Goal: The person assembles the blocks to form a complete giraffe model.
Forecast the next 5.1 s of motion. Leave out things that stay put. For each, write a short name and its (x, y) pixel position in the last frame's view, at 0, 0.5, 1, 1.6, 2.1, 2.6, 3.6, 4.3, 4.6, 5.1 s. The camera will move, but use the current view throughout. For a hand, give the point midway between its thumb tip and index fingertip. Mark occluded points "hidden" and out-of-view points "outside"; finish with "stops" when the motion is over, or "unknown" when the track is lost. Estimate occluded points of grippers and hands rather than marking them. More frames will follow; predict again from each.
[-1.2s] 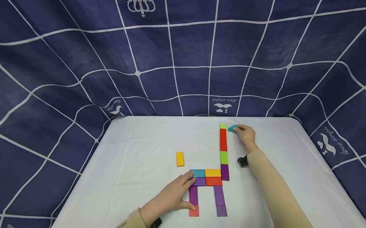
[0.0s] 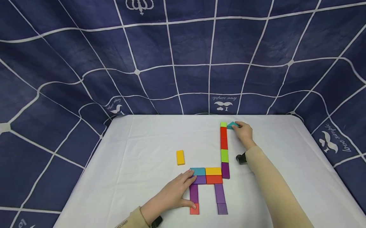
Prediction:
right hand: (235, 124) (239, 128) (226, 162) (216, 194) (216, 195) unknown

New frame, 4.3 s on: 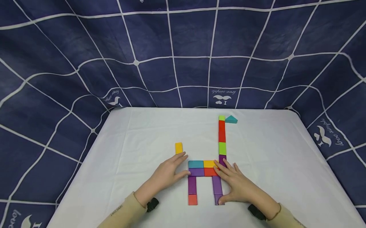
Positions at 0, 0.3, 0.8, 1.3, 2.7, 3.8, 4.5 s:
yellow rectangular block: (179, 149) (179, 149) (179, 149) (178, 158) (181, 166) stops
left hand: (187, 166) (179, 152) (178, 151) (177, 159) (180, 168) (193, 190) (193, 189)

